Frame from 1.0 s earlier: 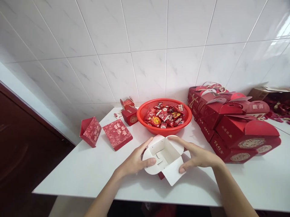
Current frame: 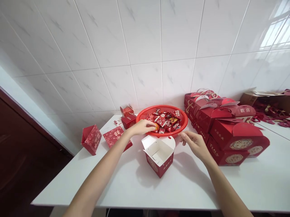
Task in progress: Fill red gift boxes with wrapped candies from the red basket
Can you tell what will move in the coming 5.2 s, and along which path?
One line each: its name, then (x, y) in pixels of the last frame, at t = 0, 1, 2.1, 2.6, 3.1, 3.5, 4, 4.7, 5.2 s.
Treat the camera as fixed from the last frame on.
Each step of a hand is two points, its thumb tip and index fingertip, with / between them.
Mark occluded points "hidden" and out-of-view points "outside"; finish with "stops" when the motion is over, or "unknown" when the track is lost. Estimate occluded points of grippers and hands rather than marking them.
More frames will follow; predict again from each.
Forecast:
left hand: (155, 130)/(156, 130) (158, 138)/(160, 136) (164, 118)/(163, 118) (160, 137)/(165, 136) (161, 135)/(164, 137) (163, 136)/(163, 137) (165, 136)/(163, 138) (163, 133)/(164, 136) (163, 137)/(164, 137)
right hand: (181, 133)/(180, 140) (178, 137)/(177, 143) (178, 137)/(177, 144) (179, 138)/(178, 144) (179, 138)/(178, 143) (178, 138)/(177, 144) stops

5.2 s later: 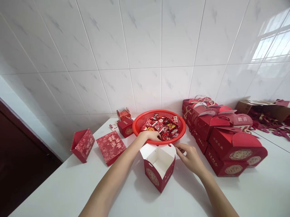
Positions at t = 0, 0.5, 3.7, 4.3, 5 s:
handful of red wrapped candies: hidden hidden (161, 127) (159, 123) (172, 123)
left hand: (161, 143)/(161, 144) (161, 143)/(162, 144) (164, 132)/(166, 124) (162, 129)/(164, 119) (157, 128)/(163, 119)
right hand: (175, 148)/(174, 153) (176, 147)/(175, 154) (178, 210)/outside (159, 127)/(161, 123) (168, 120)/(169, 120)

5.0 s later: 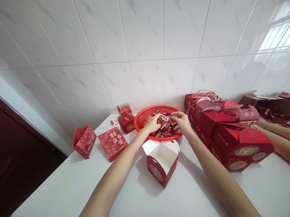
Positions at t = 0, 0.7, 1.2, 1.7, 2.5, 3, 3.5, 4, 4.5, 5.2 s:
left hand: (159, 124)/(164, 115) (161, 140)/(168, 136) (175, 137)/(174, 132) (176, 136)/(176, 131) (171, 133)/(169, 132) (160, 121)/(160, 123) (158, 116)/(161, 115) (155, 118)/(158, 113) (152, 123)/(151, 122) (156, 120)/(157, 117)
right hand: (170, 116)/(171, 115) (175, 114)/(177, 112) (175, 113)/(176, 111) (174, 115)/(175, 111) (174, 111)/(177, 110) (174, 111)/(173, 111) (172, 112)/(174, 112) (170, 115)/(170, 113) stops

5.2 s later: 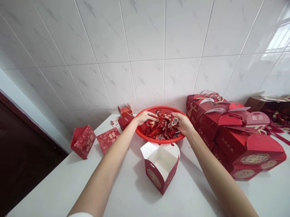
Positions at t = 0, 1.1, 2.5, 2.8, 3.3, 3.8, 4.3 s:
orange-red wrapped candy: hidden hidden hidden (164, 117) (169, 117) (171, 116) (173, 115)
left hand: (156, 122)/(157, 119) (154, 127)/(154, 125) (160, 121)/(157, 121) (163, 120)/(162, 119) (158, 116)/(160, 110) (153, 127)/(152, 126) (154, 128)/(154, 122)
right hand: (172, 115)/(172, 114) (170, 115)/(170, 114) (169, 115)/(170, 115) (167, 118)/(168, 117) (167, 119)/(168, 117) (168, 118)/(169, 116) (170, 116)/(171, 114)

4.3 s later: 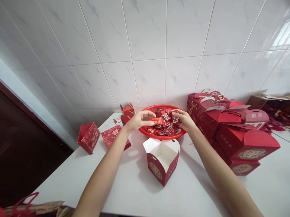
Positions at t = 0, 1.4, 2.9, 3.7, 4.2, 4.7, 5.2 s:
red gift box with gold emblem: (163, 162) (162, 169) (168, 180) outside (282, 163) (269, 160) (269, 160)
handful of red wrapped candies: (175, 119) (158, 171) hidden hidden hidden hidden hidden
left hand: (156, 125)/(155, 119) (150, 159)/(152, 144) (168, 172)/(168, 161) (191, 208)/(199, 204) (174, 190)/(177, 195) (155, 172)/(158, 173) (116, 131)/(113, 124)
right hand: (171, 113)/(172, 112) (162, 149)/(160, 148) (170, 183)/(167, 166) outside/(227, 194) (266, 155)/(282, 151) (275, 145)/(285, 149) (260, 154)/(257, 154)

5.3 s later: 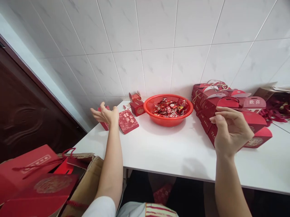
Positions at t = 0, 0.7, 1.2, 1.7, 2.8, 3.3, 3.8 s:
red floral triangular gift box: (104, 118) (153, 112) (164, 128) (162, 131) (164, 137) stops
left hand: (115, 109)/(106, 104) (143, 106)/(139, 98) (160, 115)/(160, 118) (162, 116)/(158, 122) (164, 119)/(166, 118) (161, 119)/(166, 119) (166, 110)/(168, 107)
right hand: (218, 115)/(217, 116) (181, 110)/(183, 101) (168, 126)/(171, 126) (174, 127)/(172, 125) (172, 112)/(171, 110) (174, 115)/(165, 111) (170, 108)/(171, 110)

